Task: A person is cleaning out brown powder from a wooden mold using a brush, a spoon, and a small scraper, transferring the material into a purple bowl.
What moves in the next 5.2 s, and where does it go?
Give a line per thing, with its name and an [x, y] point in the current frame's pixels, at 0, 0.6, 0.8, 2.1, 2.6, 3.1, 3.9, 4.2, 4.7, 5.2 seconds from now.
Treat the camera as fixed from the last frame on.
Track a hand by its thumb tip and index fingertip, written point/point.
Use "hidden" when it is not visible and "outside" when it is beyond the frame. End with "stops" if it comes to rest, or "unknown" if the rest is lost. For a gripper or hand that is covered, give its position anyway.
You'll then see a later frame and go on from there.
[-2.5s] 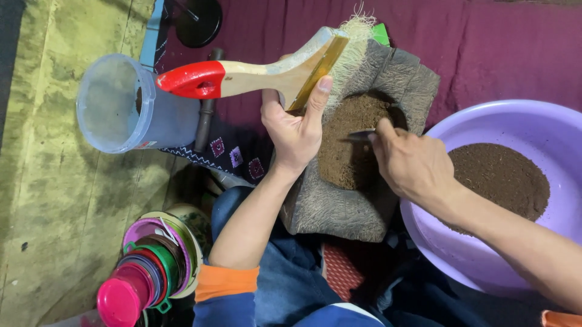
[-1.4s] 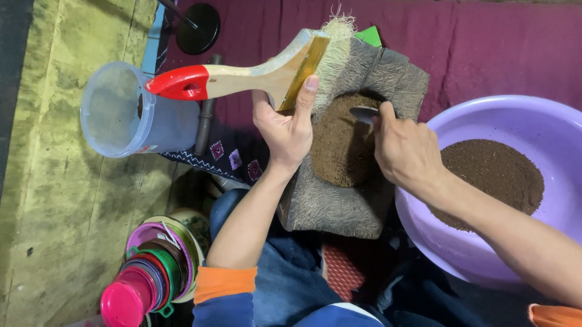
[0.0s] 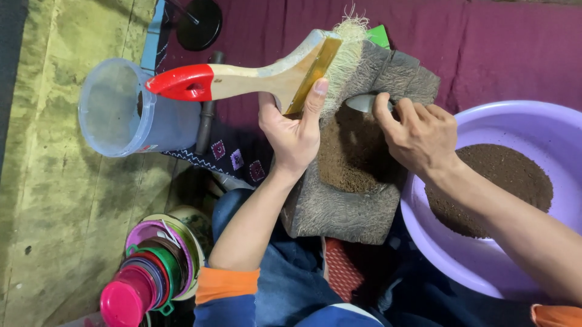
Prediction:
metal spoon: [373, 105] [366, 105] [365, 107] [359, 109] [354, 111] [352, 115] [352, 121] [352, 121] [344, 131] [348, 133]
right hand: [395, 110]/[384, 94] [386, 116]/[378, 98] [386, 117]/[376, 101] [381, 116]/[369, 102] [377, 117]/[366, 104] [375, 119]/[364, 109] [376, 123]/[365, 115] [376, 124]/[362, 114] [365, 133]/[354, 123] [362, 131]/[353, 125]

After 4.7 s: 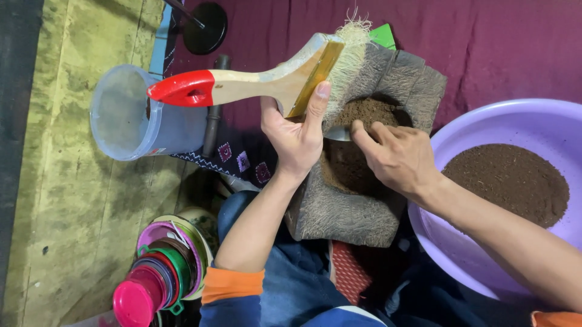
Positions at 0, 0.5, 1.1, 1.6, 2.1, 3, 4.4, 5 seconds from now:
wide paintbrush with red-tipped wooden handle: [269, 84] [274, 82] [275, 84] [275, 81] [274, 83] [284, 87] [280, 88] [280, 88]
metal spoon: [347, 134] [352, 136] [364, 128] [363, 133] [382, 118] [371, 166] [361, 187] [354, 167]
right hand: [369, 136]/[358, 126] [365, 134]/[356, 128] [373, 127]/[371, 124] [379, 143]/[379, 138] [399, 124]/[392, 113] [395, 160]/[385, 161] [387, 172]/[374, 168] [379, 166]/[372, 153]

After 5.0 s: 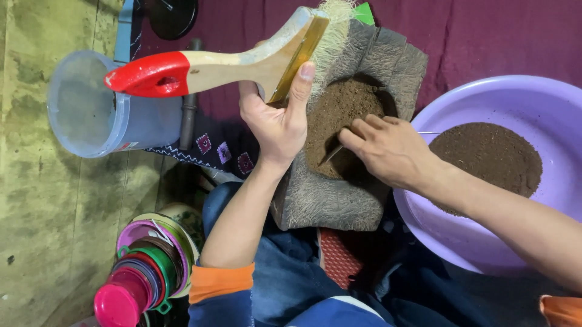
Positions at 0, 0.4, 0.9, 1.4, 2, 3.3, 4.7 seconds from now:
wide paintbrush with red-tipped wooden handle: [249, 66] [252, 68] [267, 66] [283, 66] [270, 70] [238, 61] [229, 65]
metal spoon: [336, 151] [371, 143] [369, 120] [370, 126] [418, 115] [424, 84] [391, 113]
left hand: [307, 74]/[282, 54] [310, 76]/[281, 50] [314, 75]/[291, 53] [316, 73]/[299, 49] [318, 75]/[290, 46] [313, 68]/[275, 49] [312, 69]/[271, 49]
right hand: [362, 148]/[353, 136] [405, 134]/[385, 118] [417, 123]/[407, 110] [388, 102]/[398, 111] [428, 133]/[419, 123] [401, 83]/[403, 80] [383, 121]/[388, 115]

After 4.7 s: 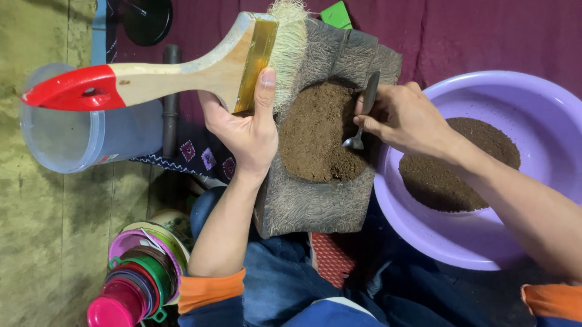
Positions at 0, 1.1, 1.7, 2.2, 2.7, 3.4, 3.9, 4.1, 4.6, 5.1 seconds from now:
wide paintbrush with red-tipped wooden handle: [188, 76] [196, 82] [196, 81] [191, 78] [198, 91] [303, 170] [343, 170] [336, 199] [362, 141] [379, 86]
metal spoon: [365, 114] [443, 114] [471, 125] [372, 153] [394, 144] [403, 152] [419, 142] [458, 131] [479, 131] [479, 127]
left hand: [274, 76]/[230, 58] [269, 80]/[237, 68] [270, 78]/[238, 66] [268, 79]/[238, 66] [268, 87]/[230, 64] [323, 197]/[320, 172] [328, 169]/[344, 156] [326, 214]/[337, 191] [350, 146]/[363, 126] [333, 112]/[362, 82]
right hand: [358, 122]/[363, 116] [444, 114]/[447, 105] [480, 124]/[476, 125] [371, 156]/[374, 146] [394, 143]/[404, 128] [400, 148]/[401, 145] [427, 131]/[422, 132] [465, 128]/[475, 118] [487, 127]/[499, 120] [486, 126]/[501, 116]

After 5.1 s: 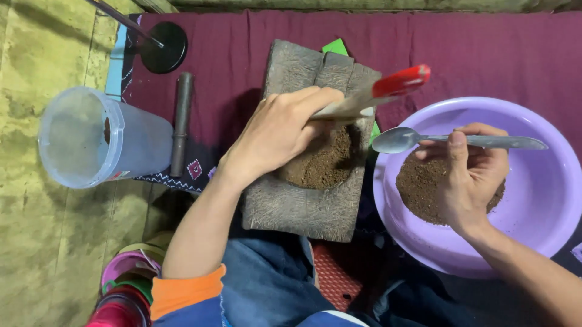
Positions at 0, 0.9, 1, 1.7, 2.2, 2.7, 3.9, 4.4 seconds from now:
wide paintbrush with red-tipped wooden handle: [356, 102] [221, 112] [212, 111] [215, 110] [227, 108] [233, 112] [238, 126] [308, 183]
metal spoon: [447, 138] [374, 116] [356, 107] [336, 130] [353, 122] [349, 122] [346, 141] [349, 135]
left hand: [318, 125]/[341, 99] [270, 130]/[256, 112] [259, 129]/[245, 112] [263, 130]/[249, 112] [268, 133]/[255, 113] [276, 138]/[261, 117] [281, 149]/[271, 134] [300, 200]/[295, 184]
right hand: [453, 137]/[466, 128] [361, 116]/[358, 109] [349, 106]/[344, 103] [330, 134]/[323, 134] [356, 128]/[348, 126] [354, 119]/[372, 127] [344, 134]/[341, 135] [353, 129]/[347, 130]

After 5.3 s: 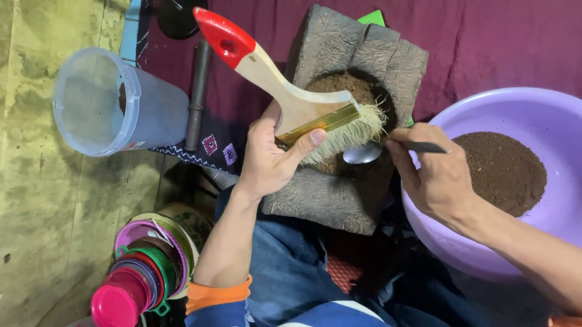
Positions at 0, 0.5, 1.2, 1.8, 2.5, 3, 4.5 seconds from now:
wide paintbrush with red-tipped wooden handle: [289, 96] [277, 91] [282, 90] [285, 90] [286, 92] [290, 96] [286, 90]
metal spoon: [393, 144] [393, 140] [407, 95] [404, 98] [396, 109] [396, 108] [486, 110]
left hand: [330, 136]/[317, 114] [322, 127]/[309, 105] [320, 128]/[305, 96] [324, 130]/[308, 98] [326, 133]/[312, 101] stops
right hand: [387, 142]/[386, 135] [389, 133]/[391, 133] [410, 101]/[407, 95] [406, 106]/[404, 104] [406, 119]/[397, 115] [403, 116]/[399, 118] [486, 107]/[474, 106]

